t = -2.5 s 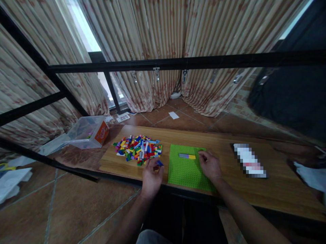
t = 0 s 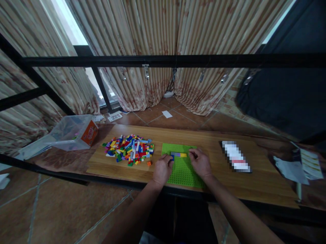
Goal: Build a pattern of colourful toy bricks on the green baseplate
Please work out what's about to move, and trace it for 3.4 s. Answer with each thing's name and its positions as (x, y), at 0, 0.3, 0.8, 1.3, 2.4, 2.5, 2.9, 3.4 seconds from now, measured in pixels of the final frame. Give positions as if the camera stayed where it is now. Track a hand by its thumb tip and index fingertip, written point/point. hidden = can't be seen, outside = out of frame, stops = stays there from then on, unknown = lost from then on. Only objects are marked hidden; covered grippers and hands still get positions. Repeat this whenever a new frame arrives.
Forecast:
right hand: (190, 153)/(187, 152) (176, 155)/(174, 159) (175, 156)/(174, 161) (176, 156)/(174, 162) (176, 160)/(174, 163) stops

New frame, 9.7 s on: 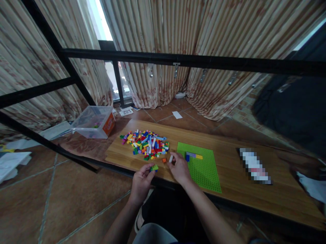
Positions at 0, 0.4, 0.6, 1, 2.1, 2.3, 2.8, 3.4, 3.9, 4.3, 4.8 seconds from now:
blue toy brick: (151, 169) (153, 167) (155, 167) (160, 169) (154, 167) (154, 165) (154, 166) (171, 173) (189, 167) (179, 164) (164, 159)
left hand: (157, 171)/(155, 166) (159, 169)/(156, 161) (160, 169)/(158, 162) (161, 169)/(161, 165) (157, 169)/(155, 161) (157, 167)/(156, 162) (157, 167)/(157, 163) (171, 176)/(172, 168) (188, 172)/(192, 166) (176, 171)/(180, 166) (141, 153)/(140, 148)
right hand: (169, 163)/(168, 153) (165, 163)/(163, 156) (159, 165)/(157, 163) (161, 163)/(158, 165) (156, 166)/(154, 165) (158, 164)/(155, 161) (162, 161)/(156, 155) (177, 178)/(173, 172) (192, 164)/(190, 162) (178, 166)/(177, 162) (166, 162)/(164, 157)

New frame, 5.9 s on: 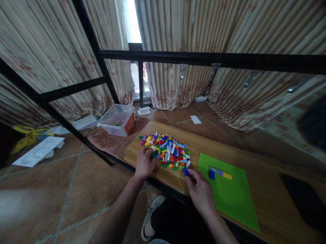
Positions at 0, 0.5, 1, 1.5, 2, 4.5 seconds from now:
dark green toy brick: (153, 155) (168, 161) (212, 180) stops
left hand: (154, 158)/(155, 152) (169, 165)/(169, 157) (208, 186)/(213, 169) (209, 185)/(213, 168) (209, 178)/(209, 168) (204, 182)/(206, 175)
right hand: (189, 177)/(186, 171) (194, 181)/(190, 174) (230, 198)/(225, 193) (226, 189)/(220, 184) (217, 181)/(212, 181) (215, 186)/(213, 186)

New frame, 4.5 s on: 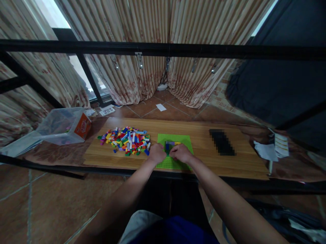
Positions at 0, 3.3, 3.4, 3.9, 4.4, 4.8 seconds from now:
blue toy brick: (147, 152) (147, 152) (147, 152) (148, 150) (182, 160) (178, 156)
right hand: (170, 156)/(169, 156) (148, 165)/(144, 164) (150, 158)/(148, 155) (150, 153)/(150, 153) (183, 162)/(183, 163) (182, 159)/(180, 158)

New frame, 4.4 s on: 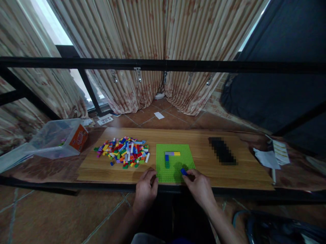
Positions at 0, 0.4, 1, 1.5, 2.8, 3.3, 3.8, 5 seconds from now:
blue toy brick: (184, 172) (179, 167) (172, 165) stops
left hand: (156, 179)/(158, 175) (163, 174)/(165, 168) (165, 175)/(167, 165) (168, 176)/(170, 166) (168, 173)/(170, 167) (167, 174)/(170, 167) (170, 175)/(169, 162) (157, 218)/(165, 203)
right hand: (185, 175)/(184, 175) (183, 170)/(181, 170) (175, 168)/(172, 166) (175, 168)/(172, 168) (174, 168)/(172, 170) (173, 167)/(171, 167) (197, 166)/(193, 164) (195, 171)/(190, 169)

